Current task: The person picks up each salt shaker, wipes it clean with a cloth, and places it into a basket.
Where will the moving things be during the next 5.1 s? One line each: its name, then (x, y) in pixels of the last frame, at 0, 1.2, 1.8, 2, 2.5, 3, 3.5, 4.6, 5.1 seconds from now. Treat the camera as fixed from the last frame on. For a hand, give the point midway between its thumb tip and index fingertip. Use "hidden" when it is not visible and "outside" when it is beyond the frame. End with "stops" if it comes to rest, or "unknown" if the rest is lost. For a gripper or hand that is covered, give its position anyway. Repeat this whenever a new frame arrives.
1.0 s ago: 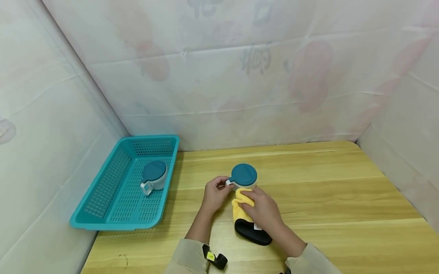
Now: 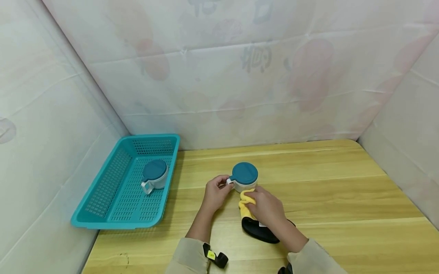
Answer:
yellow and black cloth: (252, 217) (256, 210) (251, 210) (255, 208) (261, 201) (257, 204) (252, 209) (255, 208) (262, 200)
right hand: (251, 202) (257, 195) (253, 195) (258, 192) (266, 183) (262, 188) (255, 197) (258, 192) (267, 183)

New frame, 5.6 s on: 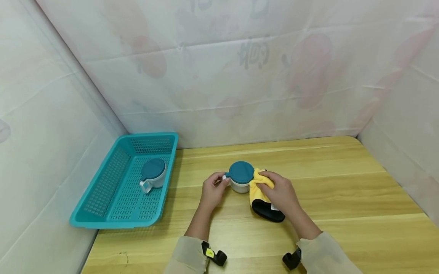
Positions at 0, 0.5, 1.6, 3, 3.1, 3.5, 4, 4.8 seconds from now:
white salt shaker with teal lid: (241, 177) (241, 177) (241, 177) (241, 183) (242, 183) (242, 183) (243, 183) (241, 187)
yellow and black cloth: (262, 196) (259, 202) (260, 200) (264, 205) (263, 206) (259, 214) (263, 211) (266, 208)
right hand: (265, 180) (262, 185) (261, 187) (264, 187) (263, 189) (261, 196) (264, 193) (263, 192)

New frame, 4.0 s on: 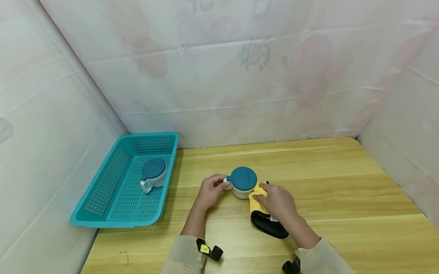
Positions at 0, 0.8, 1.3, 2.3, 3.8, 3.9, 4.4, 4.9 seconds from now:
white salt shaker with teal lid: (243, 183) (241, 187) (241, 187) (241, 187) (238, 189) stops
yellow and black cloth: (263, 211) (266, 208) (268, 194) (263, 202) (263, 189) (263, 186) (261, 192) (262, 197)
right hand: (264, 193) (263, 192) (268, 178) (262, 185) (261, 174) (260, 172) (256, 178) (255, 185)

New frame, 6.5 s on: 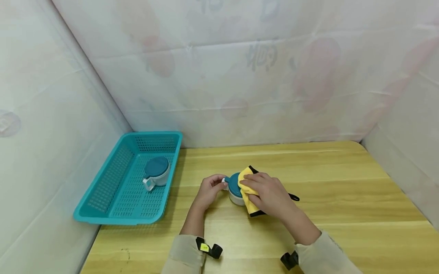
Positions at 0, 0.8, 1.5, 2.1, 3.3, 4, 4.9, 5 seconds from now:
yellow and black cloth: (252, 193) (268, 197) (253, 197) (272, 189) (246, 181) (258, 186) (239, 176) (238, 176)
right hand: (251, 190) (268, 190) (254, 184) (277, 173) (244, 188) (257, 193) (237, 181) (236, 182)

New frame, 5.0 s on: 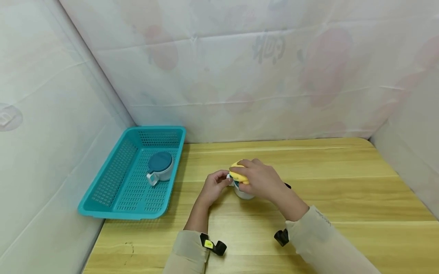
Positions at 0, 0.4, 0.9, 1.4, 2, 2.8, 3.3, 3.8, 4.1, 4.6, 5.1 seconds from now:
white salt shaker with teal lid: (243, 190) (243, 191) (242, 190) (246, 183) (247, 180) stops
yellow and black cloth: (242, 173) (243, 175) (248, 181) (262, 181) (267, 190) (272, 195) (271, 195) (262, 202) (251, 205) (247, 203) (261, 200)
right hand: (241, 179) (240, 182) (247, 190) (263, 188) (271, 171) (273, 186) (272, 194) (262, 208) (252, 213) (248, 211) (262, 209)

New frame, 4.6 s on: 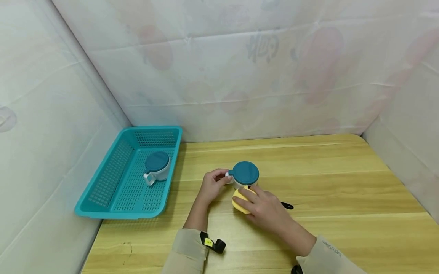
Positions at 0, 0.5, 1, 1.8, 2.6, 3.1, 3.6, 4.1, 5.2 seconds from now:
yellow and black cloth: (244, 200) (257, 197) (270, 189) (269, 190) (266, 195) (267, 198) (267, 198) (267, 195) (272, 180)
right hand: (245, 209) (259, 206) (271, 189) (270, 183) (268, 180) (267, 185) (264, 187) (267, 191) (273, 175)

